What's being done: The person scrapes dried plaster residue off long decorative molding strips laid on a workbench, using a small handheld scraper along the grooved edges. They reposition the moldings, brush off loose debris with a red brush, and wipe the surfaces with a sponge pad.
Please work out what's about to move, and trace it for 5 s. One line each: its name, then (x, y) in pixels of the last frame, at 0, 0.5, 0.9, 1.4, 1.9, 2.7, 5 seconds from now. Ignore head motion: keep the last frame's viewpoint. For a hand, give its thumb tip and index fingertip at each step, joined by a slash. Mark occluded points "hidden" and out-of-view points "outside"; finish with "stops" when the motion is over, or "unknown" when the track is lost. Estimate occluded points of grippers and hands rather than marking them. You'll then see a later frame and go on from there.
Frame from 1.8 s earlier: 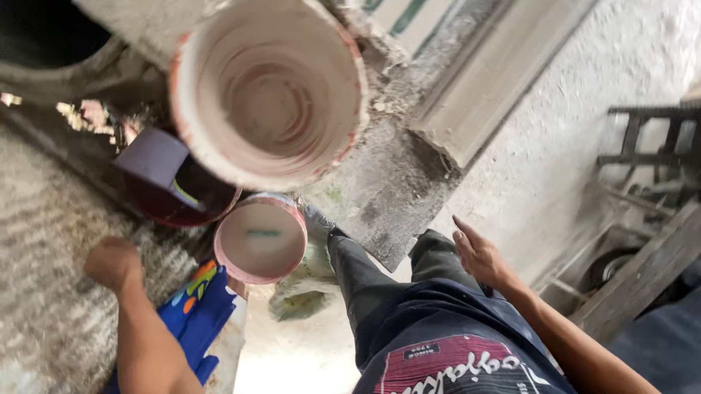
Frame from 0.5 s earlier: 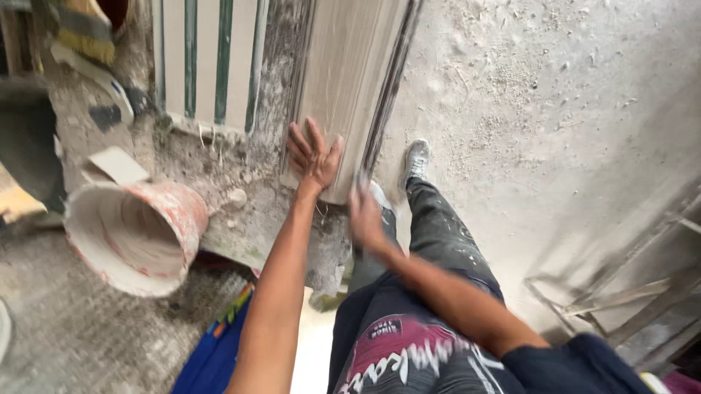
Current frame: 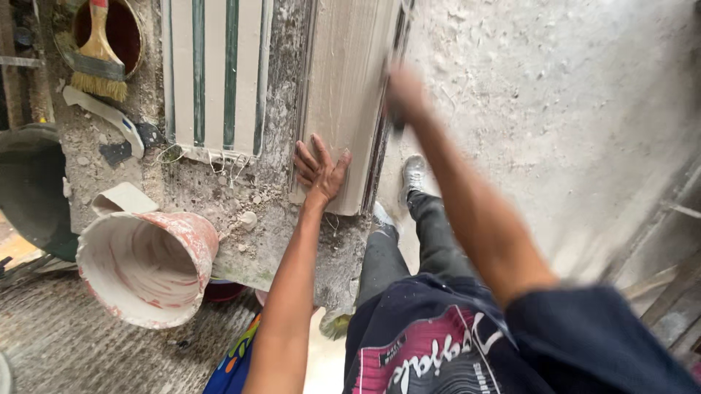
black and yellow utility knife scraper: (395, 104) outside (388, 104) outside outside outside outside
left hand: (353, 149)/(310, 127) (355, 44)/(315, 14) outside outside (366, 12)/outside outside outside
right hand: (377, 82)/(374, 84) outside (379, 45)/(386, 33) outside outside outside outside

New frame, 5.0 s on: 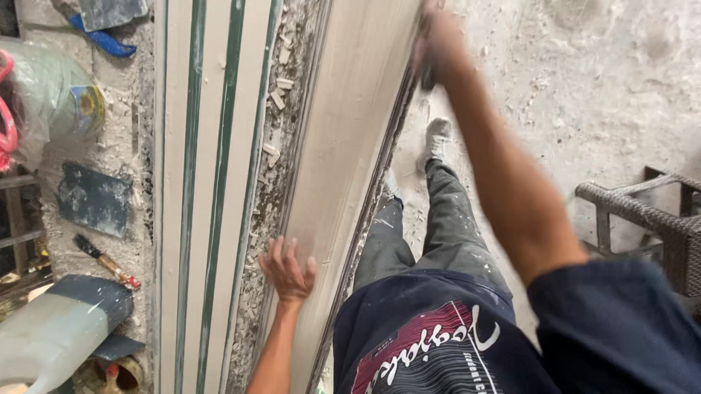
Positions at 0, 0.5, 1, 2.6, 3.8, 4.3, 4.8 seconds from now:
black and yellow utility knife scraper: (428, 55) (411, 74) (399, 130) outside outside outside outside
left hand: (314, 255)/(295, 237) (336, 81)/(309, 49) outside outside outside outside outside
right hand: (422, 14)/(412, 49) (414, 8)/outside (396, 75)/(396, 61) outside outside outside outside

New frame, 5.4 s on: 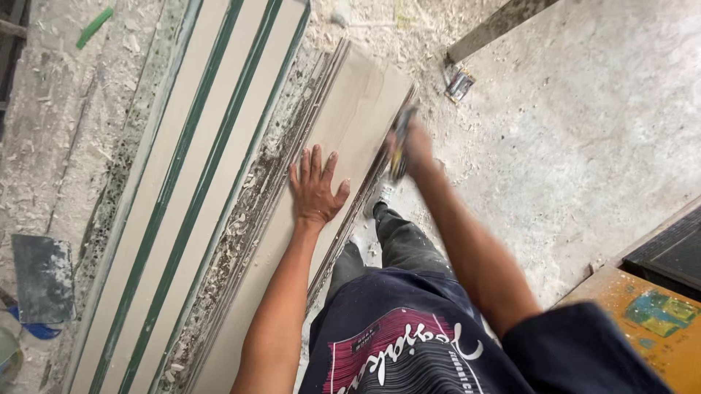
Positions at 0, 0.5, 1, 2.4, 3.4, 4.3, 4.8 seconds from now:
black and yellow utility knife scraper: (401, 142) (397, 153) (441, 113) (366, 213) (304, 219) outside outside
left hand: (352, 177)/(337, 145) (352, 175)/(337, 142) (350, 170)/(337, 140) (241, 292)/(235, 293) (308, 319)/(307, 323) outside outside
right hand: (409, 103)/(392, 116) (410, 121)/(391, 126) (443, 80)/(430, 86) (362, 228)/(350, 213) (300, 240)/(293, 230) outside outside

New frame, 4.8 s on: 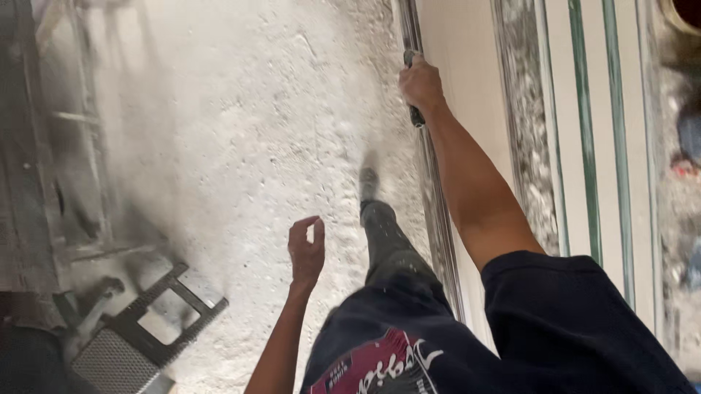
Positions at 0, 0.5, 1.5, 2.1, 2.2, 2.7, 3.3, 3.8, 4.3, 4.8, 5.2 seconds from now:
black and yellow utility knife scraper: (413, 88) (373, 6) outside outside outside outside outside outside outside outside outside
left hand: (320, 224)/(316, 220) (285, 238)/(283, 236) (400, 381)/(390, 374) outside outside outside outside outside outside outside outside
right hand: (398, 60)/(410, 55) outside outside/(457, 388) outside outside outside outside outside outside outside outside

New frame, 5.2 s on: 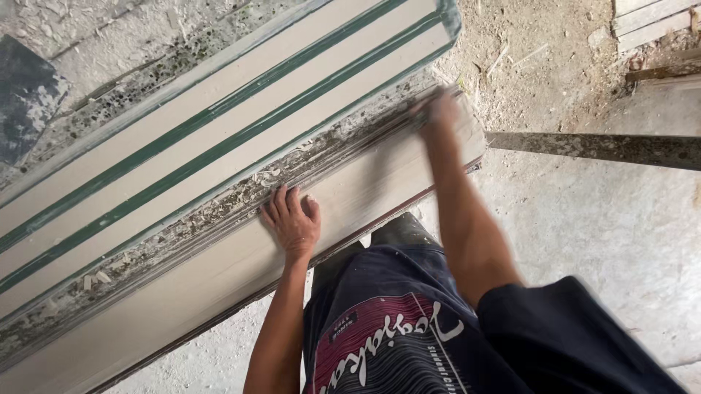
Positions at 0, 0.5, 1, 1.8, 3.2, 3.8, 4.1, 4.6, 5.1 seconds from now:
black and yellow utility knife scraper: (436, 109) (513, 70) (459, 104) (474, 60) (325, 126) (135, 249) (264, 166) (107, 259) (171, 236)
left hand: (310, 198)/(295, 186) (307, 194)/(295, 184) (295, 196)/(285, 191) (264, 215)/(226, 245) (216, 222)/(175, 271) (210, 231)/(164, 285) (224, 227)/(183, 271) (234, 226)/(194, 255) (49, 346)/(37, 351)
right hand: (438, 78)/(422, 87) (506, 46)/(492, 49) (450, 114)/(424, 104) (454, 85)/(439, 87) (291, 159)/(298, 148) (109, 275)/(130, 263) (229, 192)/(268, 185) (83, 290)/(112, 271) (139, 258)/(154, 238)

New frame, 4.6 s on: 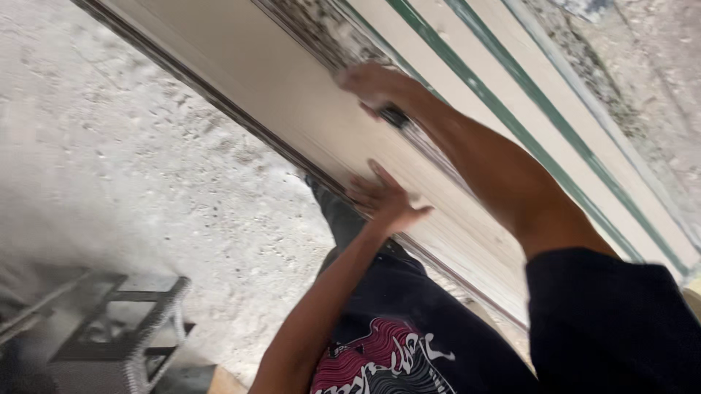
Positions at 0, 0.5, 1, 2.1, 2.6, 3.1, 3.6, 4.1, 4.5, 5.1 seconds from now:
black and yellow utility knife scraper: (375, 101) (427, 165) (318, 71) outside (278, 22) outside outside outside outside outside
left hand: (432, 207)/(372, 167) (217, 41)/(195, 22) (208, 30)/outside outside outside outside outside outside outside outside
right hand: (331, 84)/(353, 103) (388, 136)/(389, 129) (255, 31)/(268, 23) outside outside/(262, 3) outside outside outside outside outside

